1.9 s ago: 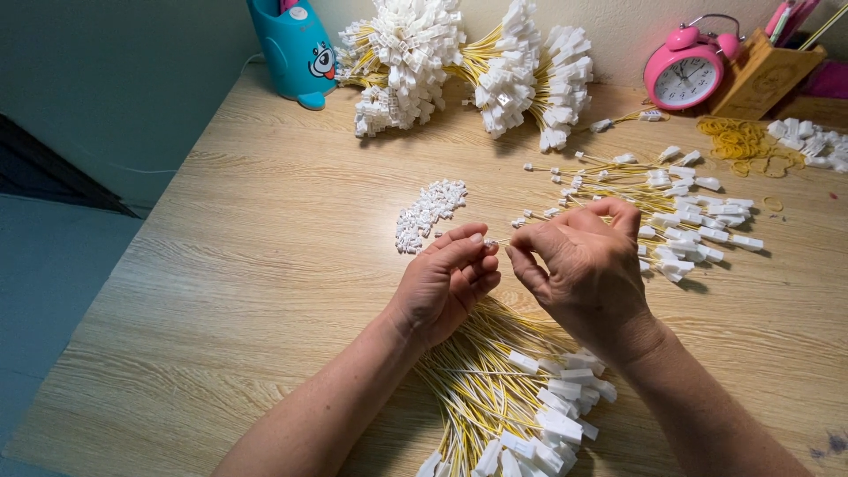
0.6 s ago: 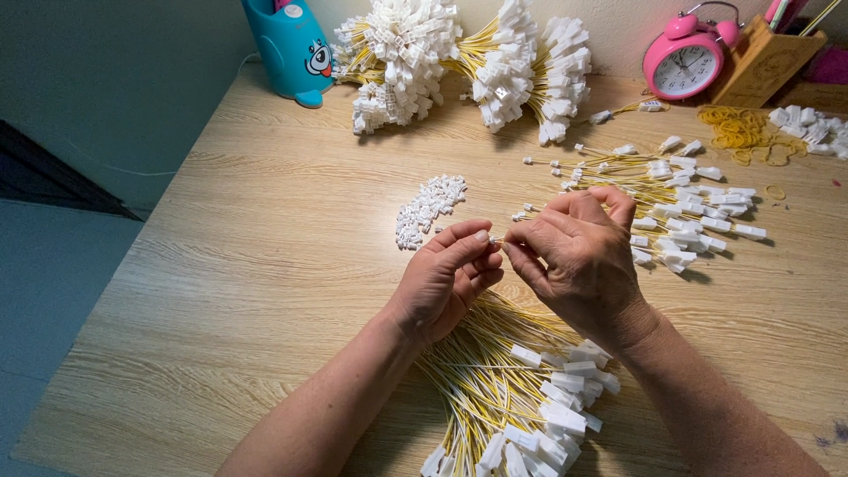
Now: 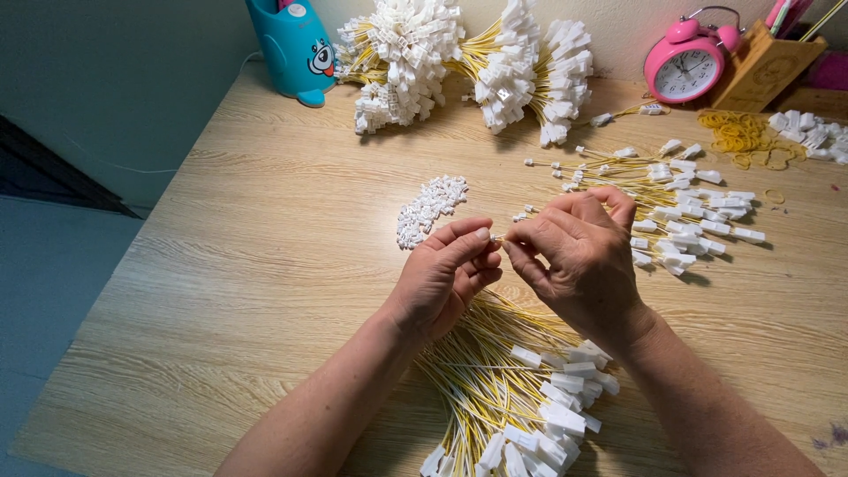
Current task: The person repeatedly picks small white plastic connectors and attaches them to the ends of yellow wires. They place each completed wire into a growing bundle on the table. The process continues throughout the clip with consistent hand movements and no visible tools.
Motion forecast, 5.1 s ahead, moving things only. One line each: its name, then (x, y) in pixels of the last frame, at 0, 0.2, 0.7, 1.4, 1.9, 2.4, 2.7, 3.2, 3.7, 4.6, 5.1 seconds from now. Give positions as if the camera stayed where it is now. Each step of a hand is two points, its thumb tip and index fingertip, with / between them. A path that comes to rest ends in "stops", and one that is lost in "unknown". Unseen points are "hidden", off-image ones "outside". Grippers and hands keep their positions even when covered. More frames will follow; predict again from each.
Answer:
yellow and white wire with plug: (505, 240) (504, 240) (504, 244) (530, 247) (541, 273) (509, 250) (507, 247) (507, 245) (532, 244) hidden hidden
small white connector: (493, 237) (493, 237) (494, 240) (498, 241) (496, 247) (497, 245) (498, 242) (496, 241) (501, 243) (511, 218) (511, 218)
left hand: (484, 233)/(488, 224) (484, 233)/(488, 224) (487, 232)/(491, 216) (494, 237)/(495, 224) (489, 239)/(492, 215) (491, 239)/(490, 213) (492, 239)/(491, 215) (487, 234)/(486, 212) (493, 239)/(491, 218) (519, 293)/(518, 287) (514, 324)/(509, 312)
right hand: (505, 236)/(509, 244) (504, 238)/(511, 244) (506, 249)/(500, 252) (501, 253)/(507, 248) (513, 250)/(509, 255) (506, 256)/(507, 258) (508, 256)/(509, 257) (504, 251)/(506, 250) (505, 251)/(507, 247) (574, 315)/(563, 307) (598, 306)/(593, 304)

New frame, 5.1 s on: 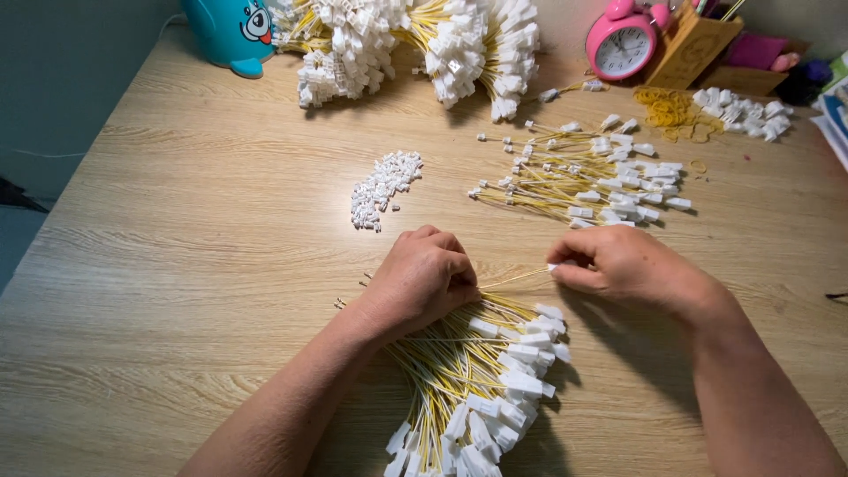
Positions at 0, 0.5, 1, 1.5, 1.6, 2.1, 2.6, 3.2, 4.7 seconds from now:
yellow and white wire with plug: (507, 280) (538, 198) (477, 184) (455, 208) (466, 202) (477, 210) (473, 215) (474, 221) (470, 210)
left hand: (477, 298)/(472, 286) (489, 250)/(470, 212) (445, 189)/(447, 184) (473, 202)/(478, 209) (464, 195)/(470, 203) (447, 191)/(454, 197) (467, 209)/(466, 206) (469, 209)/(466, 214) (443, 193)/(452, 185)
right hand: (556, 275)/(550, 274) (616, 189)/(593, 194) (548, 178)/(527, 182) (510, 203)/(496, 208) (526, 193)/(511, 201) (512, 206)/(502, 206) (476, 212)/(473, 214) (480, 216)/(480, 218) (479, 219)/(480, 217)

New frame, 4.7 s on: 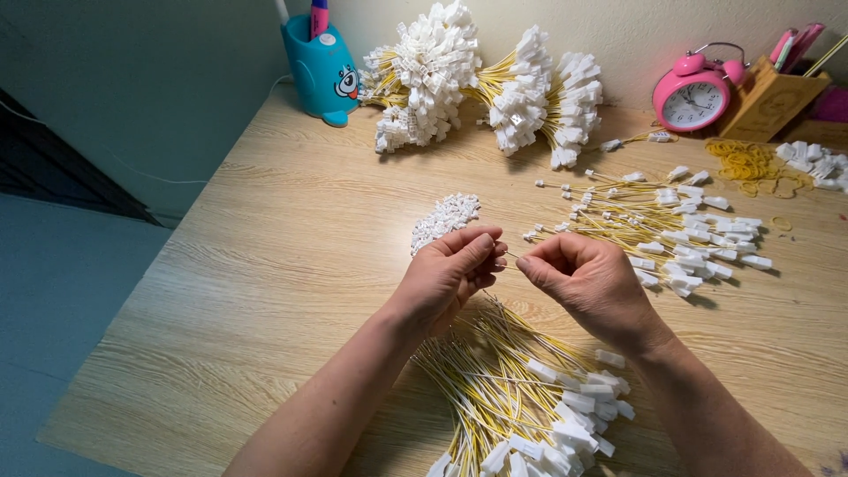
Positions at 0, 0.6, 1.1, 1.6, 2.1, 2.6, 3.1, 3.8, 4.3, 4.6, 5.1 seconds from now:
small white connector: (497, 242) (499, 249) (502, 250) (507, 256) (505, 263) (506, 262) (508, 261) (499, 252) (504, 255) stops
left hand: (489, 237)/(499, 230) (493, 242)/(504, 245) (493, 246)/(499, 238) (497, 252)/(498, 239) (500, 258)/(501, 242) (502, 259)/(502, 240) (501, 257)/(501, 238) (493, 248)/(493, 234) (497, 252)/(497, 237) stops

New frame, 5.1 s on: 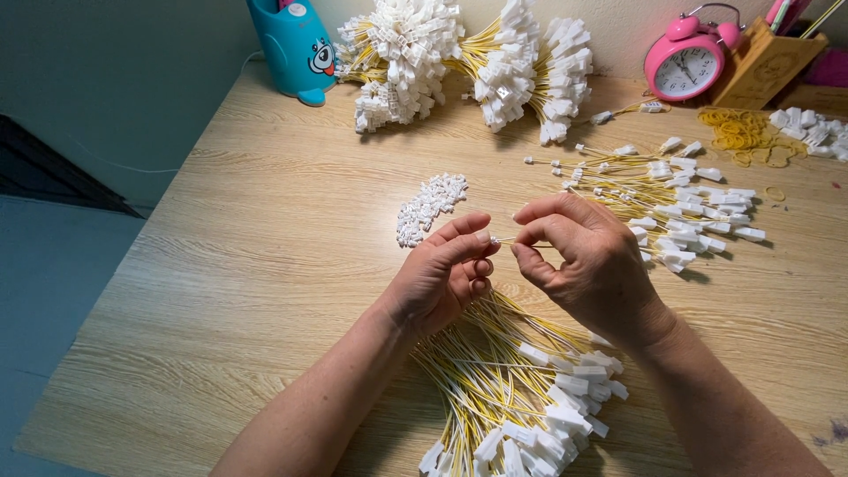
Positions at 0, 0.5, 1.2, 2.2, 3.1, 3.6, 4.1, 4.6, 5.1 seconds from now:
small white connector: (494, 238) (498, 242) (514, 212) (514, 212) hidden hidden hidden hidden hidden
yellow and white wire with plug: hidden hidden (546, 315) (549, 317) (475, 221) (508, 242) (508, 237) (502, 252) (501, 251)
left hand: (488, 236)/(487, 220) (493, 240)/(492, 225) (501, 247)/(508, 238) (516, 323)/(522, 292) (505, 226)/(505, 229) (481, 213)/(479, 219) (491, 225)/(480, 207) (418, 227)/(417, 227) (418, 247)/(421, 242)
right hand: (517, 240)/(524, 251) (518, 241)/(522, 254) (581, 276)/(574, 268) (601, 329)/(601, 320) (532, 259)/(532, 246) (546, 267)/(539, 243) (515, 238)/(513, 244) (514, 256)/(514, 265) (514, 257)/(514, 265)

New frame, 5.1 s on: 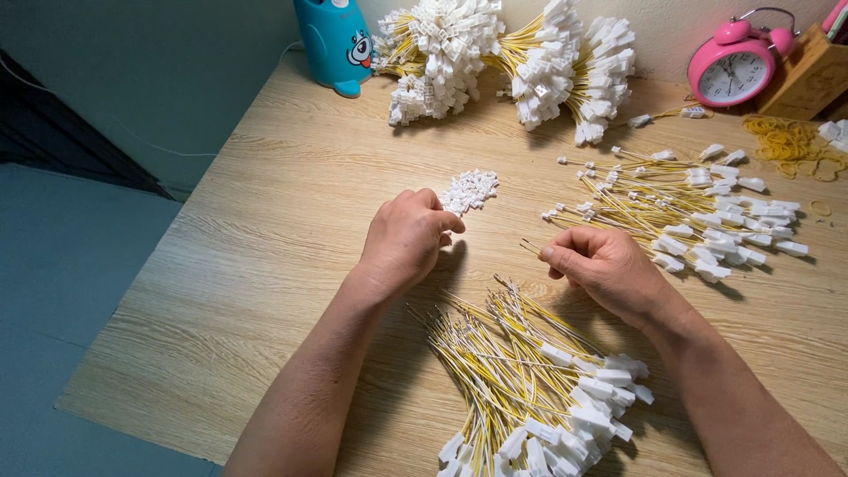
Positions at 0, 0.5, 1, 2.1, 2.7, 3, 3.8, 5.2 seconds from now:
yellow and white wire with plug: (534, 249) (539, 249) (544, 243) (540, 255) (544, 252) (544, 251) (547, 260) (544, 250)
small white connector: hidden hidden (521, 231) (529, 245) (527, 246) (528, 247) (536, 261) (528, 247)
left hand: (449, 241)/(453, 236) (488, 232)/(488, 230) (511, 231)/(516, 218) (522, 245)/(530, 236) (519, 242)/(529, 235) (523, 245)/(529, 233) (532, 257)/(529, 230) (522, 243)/(522, 220)

